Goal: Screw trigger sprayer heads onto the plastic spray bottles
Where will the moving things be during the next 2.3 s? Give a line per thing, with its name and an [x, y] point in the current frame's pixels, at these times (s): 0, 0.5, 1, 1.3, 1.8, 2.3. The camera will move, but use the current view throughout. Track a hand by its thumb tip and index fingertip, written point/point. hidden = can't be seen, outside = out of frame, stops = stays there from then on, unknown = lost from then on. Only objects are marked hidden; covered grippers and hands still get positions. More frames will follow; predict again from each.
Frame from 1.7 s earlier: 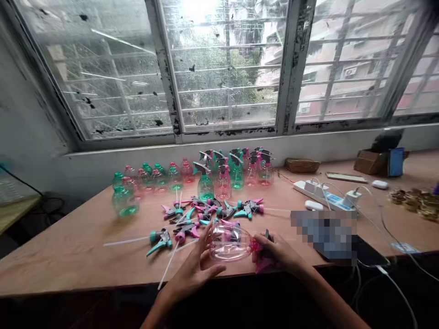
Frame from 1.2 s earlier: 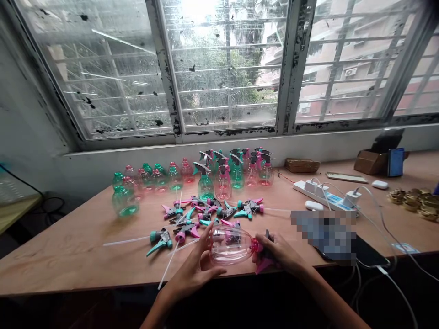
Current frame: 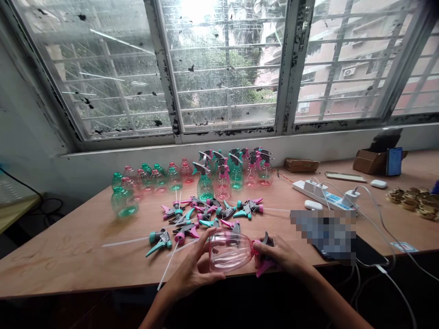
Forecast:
pink spray bottle with trigger head: [234, 251] [243, 243] [253, 178] [242, 185] [237, 186] [237, 186]
left hand: [224, 278]/[217, 228] [226, 278]/[221, 230] [225, 264]/[229, 246] [220, 256]/[227, 239] [222, 257]/[229, 241] [223, 260]/[229, 242]
right hand: [251, 244]/[257, 265] [276, 227]/[272, 223] [260, 164]/[264, 160] [241, 170]/[246, 164] [240, 175]/[244, 165] [250, 207]/[254, 186]

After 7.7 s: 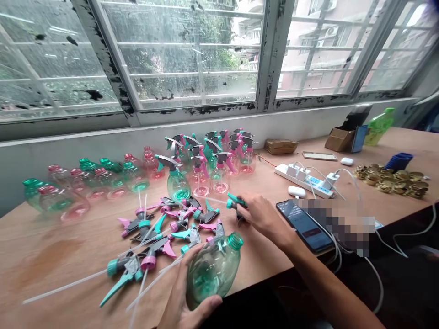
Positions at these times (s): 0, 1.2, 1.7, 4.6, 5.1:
green translucent plastic bottle: [213, 272] [197, 273] [202, 271] [223, 288] outside
teal and gray trigger sprayer head: [238, 205] [298, 207] [250, 226] [270, 258] outside
left hand: [214, 291]/[201, 248] [169, 274]/[180, 241] [185, 274]/[188, 244] unknown
right hand: [238, 206]/[237, 209] [302, 190]/[294, 176] [241, 229]/[236, 206] [258, 283]/[254, 262] outside

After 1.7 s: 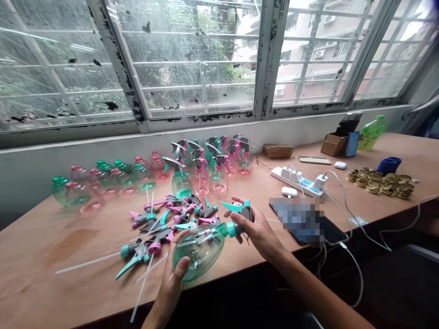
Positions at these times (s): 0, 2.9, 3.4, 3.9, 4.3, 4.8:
green translucent plastic bottle: [199, 252] [216, 265] [220, 318] [205, 311] [204, 299] [206, 289]
teal and gray trigger sprayer head: [240, 216] [255, 242] [308, 303] [284, 309] [276, 305] [269, 298]
right hand: [231, 216]/[230, 200] [243, 259]/[243, 247] [268, 326]/[268, 299] [250, 328]/[248, 317] [243, 324]/[243, 302] [241, 307]/[242, 288]

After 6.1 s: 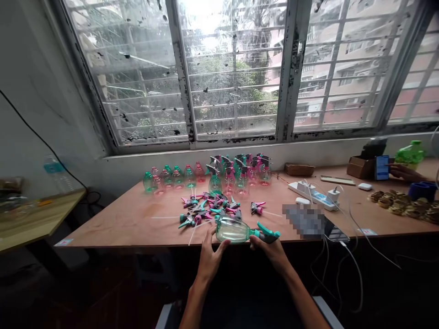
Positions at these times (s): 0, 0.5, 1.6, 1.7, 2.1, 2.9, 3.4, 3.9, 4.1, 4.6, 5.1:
green translucent plastic bottle: [234, 230] [227, 209] [232, 211] [232, 210] [232, 210] [230, 211] [231, 212] [231, 213] [232, 213] [235, 210] [237, 209]
teal and gray trigger sprayer head: [267, 235] [255, 208] [259, 211] [259, 211] [258, 212] [256, 212] [257, 213] [256, 213] [258, 212] [261, 212] [266, 213]
left hand: [228, 239]/[222, 226] [221, 219]/[215, 209] [227, 219]/[221, 206] [228, 220]/[220, 205] [226, 219]/[220, 205] [224, 219]/[217, 208] [225, 221]/[217, 208] [226, 221]/[216, 207] [225, 220]/[218, 207] [231, 213]/[222, 203] [232, 216]/[225, 204]
right hand: [251, 234]/[252, 232] [241, 211]/[243, 210] [246, 212]/[246, 213] [245, 213]/[246, 214] [247, 213]/[247, 212] [245, 214]/[246, 213] [245, 215]/[246, 214] [245, 216]/[246, 215] [247, 214]/[247, 214] [248, 214]/[249, 215] [252, 213]/[252, 212]

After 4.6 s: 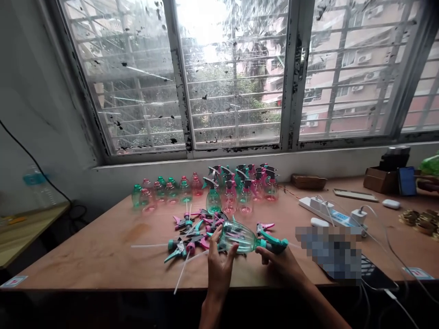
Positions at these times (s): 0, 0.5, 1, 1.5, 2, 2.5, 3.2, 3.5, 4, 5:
green translucent plastic bottle: [239, 239] [242, 237] [242, 237] [242, 239] [242, 239] [242, 239] [245, 238] [244, 239] [248, 235] [254, 237]
teal and gray trigger sprayer head: [274, 243] [281, 245] [281, 242] [280, 245] [280, 245] [279, 246] [285, 241] [284, 243] [293, 244] [291, 235]
left hand: [234, 244]/[223, 228] [236, 247]/[227, 230] [237, 248]/[228, 233] [237, 249]/[227, 230] [237, 250]/[226, 230] [238, 250]/[227, 232] [239, 251]/[229, 233] [240, 252]/[229, 234] [232, 231]/[231, 216] [254, 249]/[236, 221]
right hand: [256, 246]/[257, 246] [262, 245]/[261, 242] [264, 246]/[263, 245] [262, 248]/[262, 246] [262, 248]/[263, 251] [263, 248]/[263, 248] [268, 242]/[267, 238] [267, 243]/[265, 242] [271, 243]/[270, 241] [278, 235]/[283, 245]

